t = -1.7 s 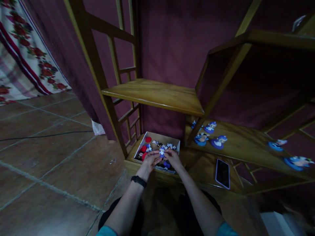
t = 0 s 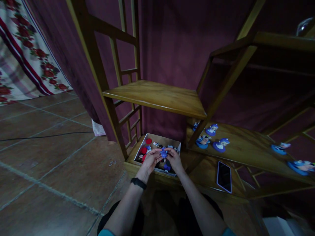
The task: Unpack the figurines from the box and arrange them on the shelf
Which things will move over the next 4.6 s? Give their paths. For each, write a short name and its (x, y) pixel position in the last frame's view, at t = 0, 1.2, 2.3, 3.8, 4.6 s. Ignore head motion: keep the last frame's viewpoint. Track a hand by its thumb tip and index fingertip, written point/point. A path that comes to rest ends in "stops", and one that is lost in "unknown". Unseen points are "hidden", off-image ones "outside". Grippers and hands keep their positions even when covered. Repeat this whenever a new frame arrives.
purple and white duck figurine: (164, 153) (163, 152) (163, 154) outside hidden
left hand: (161, 154)/(161, 151) (161, 151)/(161, 149) (162, 154)/(162, 152) outside unknown
right hand: (166, 155)/(165, 151) (165, 155)/(164, 150) (165, 153)/(164, 153) outside unknown

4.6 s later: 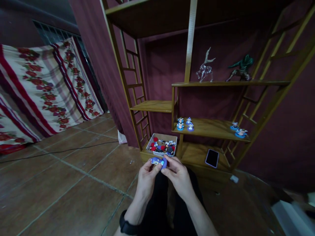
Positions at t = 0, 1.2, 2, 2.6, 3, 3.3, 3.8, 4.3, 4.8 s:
purple and white duck figurine: (159, 162) (164, 161) (163, 164) (164, 165) (168, 166) stops
left hand: (161, 166)/(161, 160) (166, 163)/(166, 161) (163, 166)/(165, 163) (164, 170)/(164, 162) (164, 170)/(163, 164) (164, 171)/(164, 169) stops
right hand: (163, 170)/(164, 156) (169, 166)/(168, 163) (168, 166)/(168, 163) (166, 168)/(167, 165) (167, 167)/(167, 164) (167, 169)/(167, 166) (168, 168)/(167, 166) (169, 168)/(168, 164) (170, 168)/(170, 168)

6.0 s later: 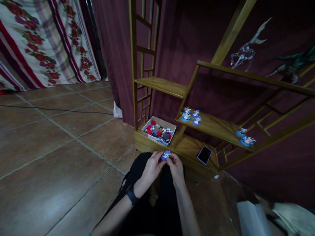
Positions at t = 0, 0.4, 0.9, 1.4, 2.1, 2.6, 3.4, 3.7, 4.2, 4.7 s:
purple and white duck figurine: (166, 155) (169, 157) (166, 156) (167, 157) (172, 159) (173, 160) (172, 161) (170, 159) stops
left hand: (166, 162)/(168, 154) (167, 164)/(169, 154) (165, 162)/(168, 155) (166, 163)/(168, 156) (166, 165)/(172, 157) (166, 167)/(173, 158) (169, 166)/(173, 159) (170, 165)/(171, 158) (170, 164)/(169, 160) (170, 165)/(168, 160)
right hand: (167, 158)/(167, 154) (168, 159)/(168, 154) (169, 159)/(168, 155) (168, 159)/(167, 156) (170, 161)/(170, 156) (171, 163)/(172, 158) (172, 163)/(172, 160) stops

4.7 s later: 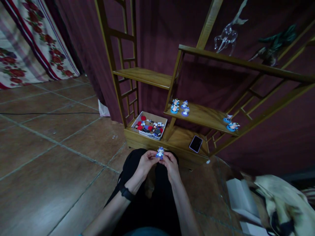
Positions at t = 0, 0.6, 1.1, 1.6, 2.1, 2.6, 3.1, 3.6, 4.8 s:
purple and white duck figurine: (160, 153) (160, 152) (158, 152) (159, 152) (160, 152) (163, 153) (164, 155) (166, 158) (218, 112)
right hand: (164, 155)/(163, 154) (164, 155)/(163, 154) (164, 155)/(162, 155) (164, 156)/(163, 154) (165, 155)/(164, 154) (165, 155)/(164, 153) (165, 157)/(164, 154) (167, 160)/(166, 156) (218, 113)/(218, 111)

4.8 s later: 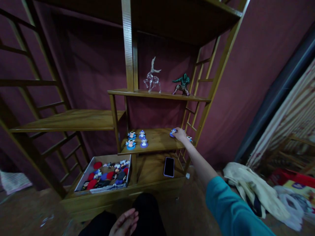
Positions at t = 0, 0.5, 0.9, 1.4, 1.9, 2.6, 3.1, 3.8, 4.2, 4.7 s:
right hand: (174, 134)/(174, 132) (175, 134)/(174, 131) (176, 135)/(174, 132) (174, 134)/(173, 132) (172, 134)/(172, 132) (173, 134)/(172, 133) (172, 128)/(172, 125) (117, 182)/(114, 183) (120, 172)/(116, 173) (115, 168)/(115, 166)

